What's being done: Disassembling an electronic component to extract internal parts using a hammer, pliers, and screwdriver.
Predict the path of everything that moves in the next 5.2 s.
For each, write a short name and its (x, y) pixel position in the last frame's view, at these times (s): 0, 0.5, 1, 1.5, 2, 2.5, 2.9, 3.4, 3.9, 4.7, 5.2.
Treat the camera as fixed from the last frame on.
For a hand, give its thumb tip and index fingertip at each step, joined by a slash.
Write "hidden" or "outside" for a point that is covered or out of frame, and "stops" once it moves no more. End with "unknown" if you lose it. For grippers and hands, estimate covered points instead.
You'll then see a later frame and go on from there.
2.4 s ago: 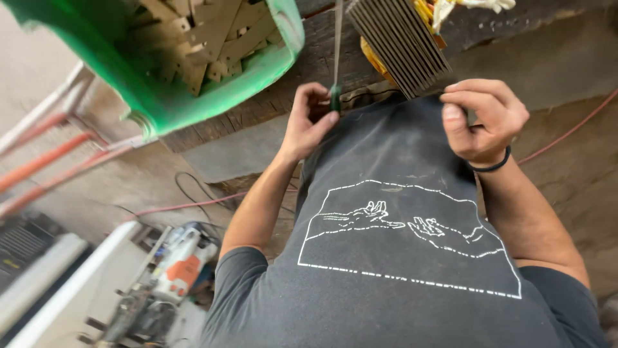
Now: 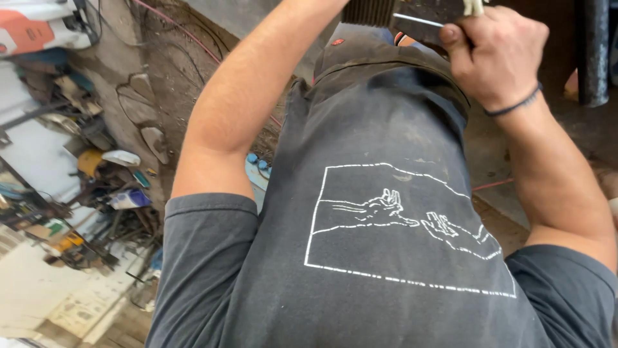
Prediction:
laminated transformer with wires: hidden hidden hidden outside outside (435, 0) (428, 4) (423, 12) (419, 14) (423, 10) (429, 9)
green-handled screwdriver: (430, 23) (427, 33) (448, 36) (450, 50) (426, 65) (482, 77) (481, 73) (467, 79) (460, 76) (454, 70) (464, 91)
right hand: (446, 25)/(467, 40) (436, 37)/(469, 50) (450, 42)/(482, 58) (459, 55)/(495, 60) (434, 77)/(472, 94) (480, 73)/(514, 100) (476, 70)/(520, 102) (475, 82)/(514, 111) (470, 81)/(514, 108) (462, 82)/(508, 114) (477, 103)/(494, 117)

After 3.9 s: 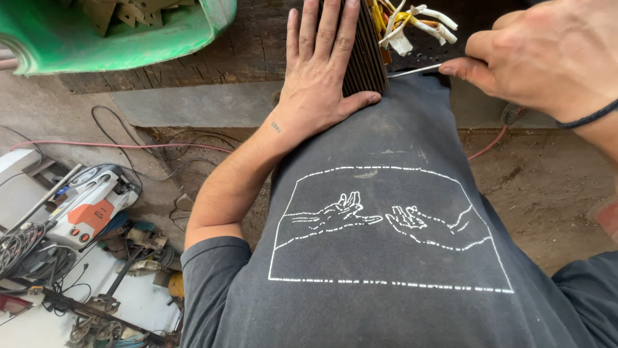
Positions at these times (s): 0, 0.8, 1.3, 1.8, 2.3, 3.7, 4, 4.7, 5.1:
laminated transformer with wires: (363, 46) (366, 43) (369, 39) (368, 35) (364, 36) (322, 51) (312, 54) (297, 63) (292, 62)
green-handled screwdriver: (433, 67) (423, 71) (445, 75) (455, 66) (430, 65) (385, 91) (416, 92) (419, 15) outside
left hand: (380, 96)/(355, 5) (386, 91)/(358, 3) (389, 95)/(360, 1) (387, 98)/outside (384, 99)/outside (330, 116)/(294, 31) (311, 120)/(264, 46) (296, 110)/(245, 66) (270, 95)/(225, 47)
right hand: (444, 65)/(503, 62) (437, 74)/(500, 76) (464, 77)/(489, 77) (463, 65)/(482, 72) (439, 60)/(469, 60) (388, 92)/(445, 89) (423, 86)/(470, 87) (419, 30)/(421, 10) (357, 81)/(355, 69)

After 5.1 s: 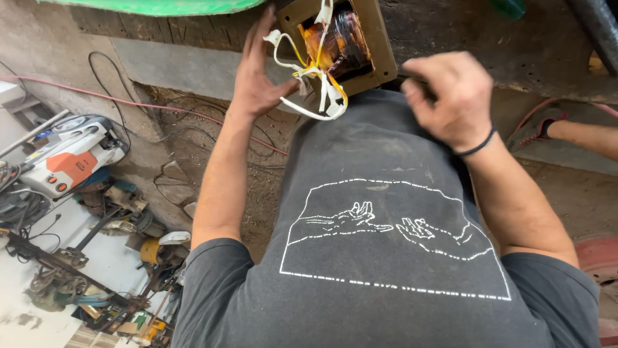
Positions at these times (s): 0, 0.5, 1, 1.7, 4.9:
laminated transformer with wires: (335, 46) (336, 53) (344, 56) (337, 56) (366, 43)
left hand: (303, 77)/(270, 15) (301, 82)/(277, 24) (265, 98)/(279, 60) (307, 77)/(312, 11) (325, 64)/outside
right hand: (408, 79)/(409, 66) (381, 107)/(378, 80) (381, 67)/(394, 54) unknown

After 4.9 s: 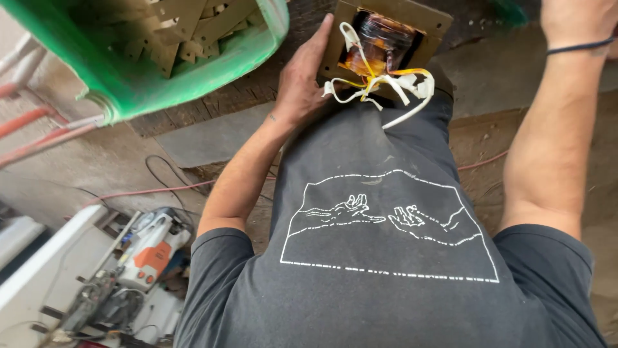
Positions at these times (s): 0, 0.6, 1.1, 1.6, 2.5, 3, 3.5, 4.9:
laminated transformer with wires: (383, 46) (382, 46) (375, 43) (363, 40) (365, 43) (365, 44) (369, 42) (424, 5)
left hand: (350, 82)/(329, 19) (326, 95)/(332, 25) (320, 100)/(333, 28) (315, 97)/(329, 24) (317, 96)/(331, 29) (322, 96)/(318, 21) (321, 89)/(327, 24) (408, 76)/(409, 41)

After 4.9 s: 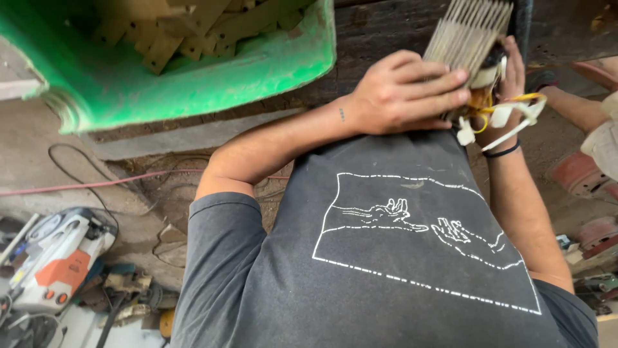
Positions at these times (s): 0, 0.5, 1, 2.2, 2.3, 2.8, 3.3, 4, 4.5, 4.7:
laminated transformer with wires: (465, 56) (472, 79) (464, 78) (485, 66) (486, 65) (489, 72) (479, 87) (469, 90) (475, 95) (481, 101)
left hand: (453, 122)/(466, 94) (464, 119)/(479, 117) (459, 130)/(476, 117) (471, 115)/(488, 115) (470, 115)/(489, 116) (475, 118)/(486, 116) (499, 66)/(532, 36) (543, 39)/(523, 53) (545, 33)/(539, 39) (544, 34)/(532, 42)
right hand: (469, 91)/(502, 49) (487, 81)/(498, 61) (489, 88)/(505, 62) (508, 76)/(520, 67) (512, 77)/(520, 66) (510, 83)/(519, 80) (516, 87)/(522, 83) (498, 87)/(508, 83) (516, 74)/(511, 74) (511, 72)/(513, 67)

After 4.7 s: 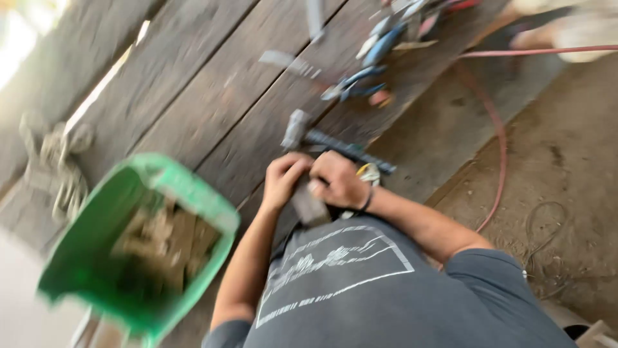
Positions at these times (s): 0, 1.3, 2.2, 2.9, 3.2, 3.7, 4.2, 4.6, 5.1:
laminated transformer with wires: (314, 201) (323, 173) (320, 185) (322, 182) (320, 177) (324, 180) (322, 186) (327, 185) (331, 184)
small knife with dark handle: (301, 67) (301, 67) (303, 60) (374, 193) (366, 203) (363, 205) (361, 203) stops
left hand: (306, 161)/(312, 163) (289, 158)/(303, 152) (294, 174)/(301, 160) (302, 169)/(307, 164) (309, 171)/(310, 161) (315, 169)/(310, 166) (313, 172)/(308, 170) (338, 186)/(329, 172) (339, 181)/(328, 169)
right hand: (310, 182)/(311, 178) (325, 119)/(328, 118) (320, 63)/(311, 60) (387, 199)/(379, 188) (383, 214)/(378, 205) (374, 213)/(371, 204) stops

